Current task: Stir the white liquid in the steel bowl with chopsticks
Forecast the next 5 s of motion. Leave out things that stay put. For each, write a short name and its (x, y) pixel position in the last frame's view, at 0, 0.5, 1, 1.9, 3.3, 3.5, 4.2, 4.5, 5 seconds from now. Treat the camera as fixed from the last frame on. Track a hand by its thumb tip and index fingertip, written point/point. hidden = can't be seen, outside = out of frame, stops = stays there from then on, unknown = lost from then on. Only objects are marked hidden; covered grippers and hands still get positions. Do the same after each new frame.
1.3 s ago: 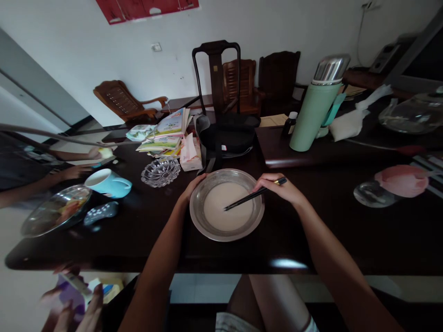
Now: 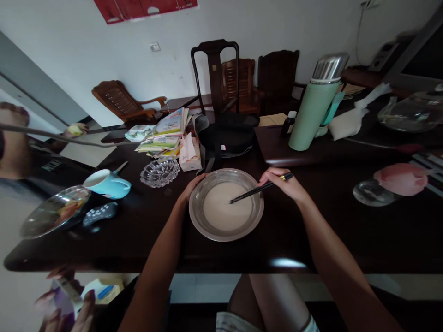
pair of black chopsticks: (261, 188) (262, 193) (251, 196) (257, 189) (252, 193) (259, 188) (257, 190) (261, 190) (253, 193)
right hand: (263, 175)/(259, 183) (263, 175)/(258, 183) (257, 181)/(254, 190) (260, 179)/(255, 187) (259, 181)/(255, 189) (261, 176)/(256, 185) (260, 178)/(255, 187) (262, 176)/(258, 185) (259, 181)/(255, 189)

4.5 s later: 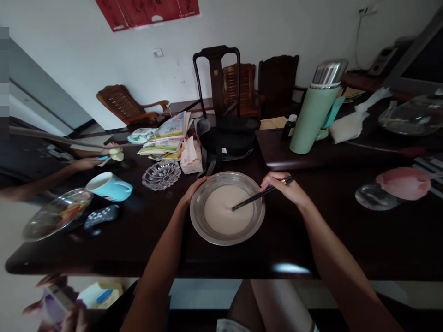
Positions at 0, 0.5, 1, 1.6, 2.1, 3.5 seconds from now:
pair of black chopsticks: (262, 194) (254, 197) (263, 192) (254, 196) (262, 193) (253, 195)
right hand: (264, 179)/(260, 189) (261, 184)/(256, 192) (265, 179)/(261, 188) (260, 184)/(256, 193) (263, 180)/(259, 190) (258, 186)/(254, 193)

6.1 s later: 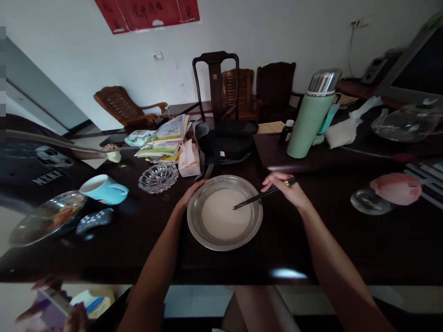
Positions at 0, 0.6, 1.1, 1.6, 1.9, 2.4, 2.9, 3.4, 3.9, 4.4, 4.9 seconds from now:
pair of black chopsticks: (265, 194) (256, 204) (251, 199) (260, 194) (251, 197) (263, 194) (259, 204) (252, 198) (262, 196) (254, 202) (256, 196)
right hand: (265, 179)/(261, 187) (260, 187)/(256, 196) (258, 188)/(254, 196) (262, 183)/(258, 191) (258, 188)/(254, 195) (263, 183)/(259, 190) (261, 187)/(257, 195) (260, 188)/(255, 195) (263, 183)/(258, 190) (259, 188)/(254, 196) (261, 186)/(256, 193)

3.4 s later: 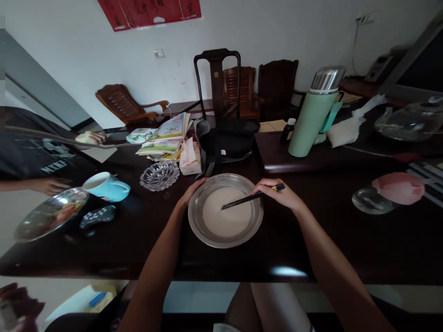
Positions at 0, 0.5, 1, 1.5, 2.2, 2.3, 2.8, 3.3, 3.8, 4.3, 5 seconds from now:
pair of black chopsticks: (253, 196) (263, 194) (255, 200) (257, 194) (256, 194) (263, 192) (263, 198) (253, 203) (250, 195) (256, 193) (262, 203)

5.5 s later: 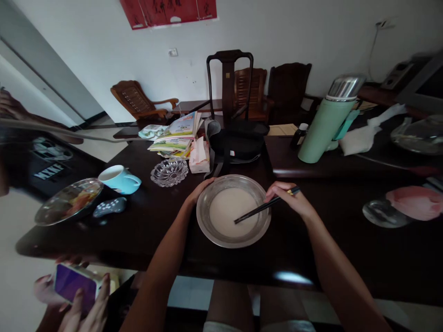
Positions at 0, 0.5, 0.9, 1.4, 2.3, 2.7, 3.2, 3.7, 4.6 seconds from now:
right hand: (273, 188)/(266, 196) (266, 192)/(262, 200) (265, 204)/(260, 209) (270, 185)/(266, 197) (267, 195)/(260, 201) (274, 196)/(266, 204) (273, 196)/(265, 203) (277, 192)/(268, 200) (275, 195)/(268, 203)

